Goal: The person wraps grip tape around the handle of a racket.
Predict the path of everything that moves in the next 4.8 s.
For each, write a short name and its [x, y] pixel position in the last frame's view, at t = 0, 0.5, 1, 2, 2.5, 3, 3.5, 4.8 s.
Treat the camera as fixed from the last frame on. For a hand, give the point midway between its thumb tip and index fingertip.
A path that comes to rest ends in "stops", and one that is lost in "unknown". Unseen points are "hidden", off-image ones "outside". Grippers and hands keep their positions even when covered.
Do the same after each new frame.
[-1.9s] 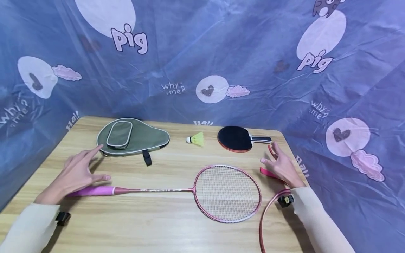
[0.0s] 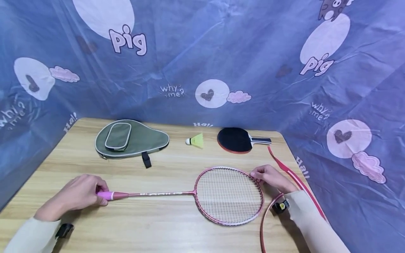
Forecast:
pink badminton racket: [192, 193] [193, 189] [198, 178] [216, 168] [223, 169] [225, 164] [209, 134] [138, 113]
left hand: [108, 203] [109, 200] [115, 196] [135, 213] [150, 226] [160, 235] [174, 227] [194, 192]
right hand: [255, 177] [257, 174] [263, 159] [278, 130] [279, 120] [285, 110] [272, 112] [202, 188]

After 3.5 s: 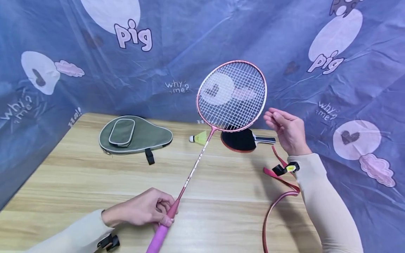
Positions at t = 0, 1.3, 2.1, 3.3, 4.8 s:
pink badminton racket: [213, 131] [142, 109] [113, 104] [115, 119] [121, 121]
left hand: [175, 224] [197, 190] [196, 162] [194, 158] [190, 160]
right hand: [278, 111] [205, 186] [208, 173] [213, 173] [207, 174]

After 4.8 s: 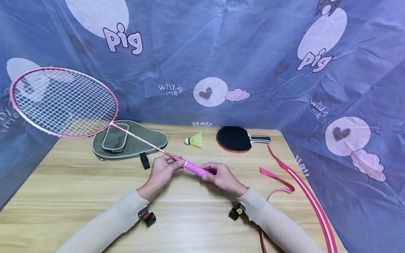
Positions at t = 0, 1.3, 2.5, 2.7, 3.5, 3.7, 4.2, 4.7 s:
pink badminton racket: [114, 124] [126, 151] [127, 149] stops
red grip tape strip: [272, 195] [272, 195] [268, 197] [267, 196] [249, 193] [240, 196] [226, 211] [225, 214]
left hand: [186, 162] [207, 169] stops
right hand: [203, 175] [262, 167] [269, 174] [269, 171] [260, 138] [246, 135] [214, 163] [210, 169]

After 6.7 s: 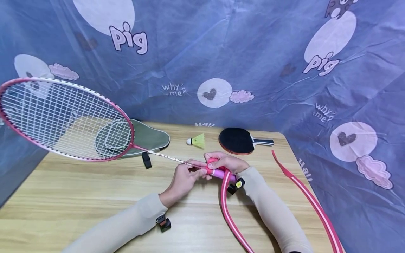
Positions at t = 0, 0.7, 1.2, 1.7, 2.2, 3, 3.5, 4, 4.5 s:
pink badminton racket: [134, 146] [132, 146] [132, 144] [133, 146] [131, 152] [131, 152] [130, 155] [130, 155] [130, 159]

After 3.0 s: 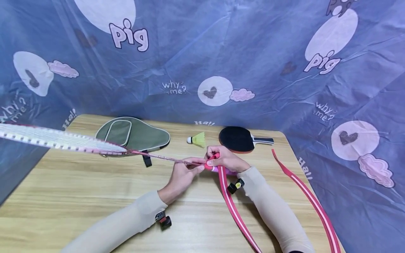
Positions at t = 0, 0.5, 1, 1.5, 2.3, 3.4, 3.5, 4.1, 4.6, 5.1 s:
right hand: [214, 163] [211, 164] [214, 162] [211, 163] [208, 162] [208, 160] [208, 160] [206, 158] [212, 158] [210, 160]

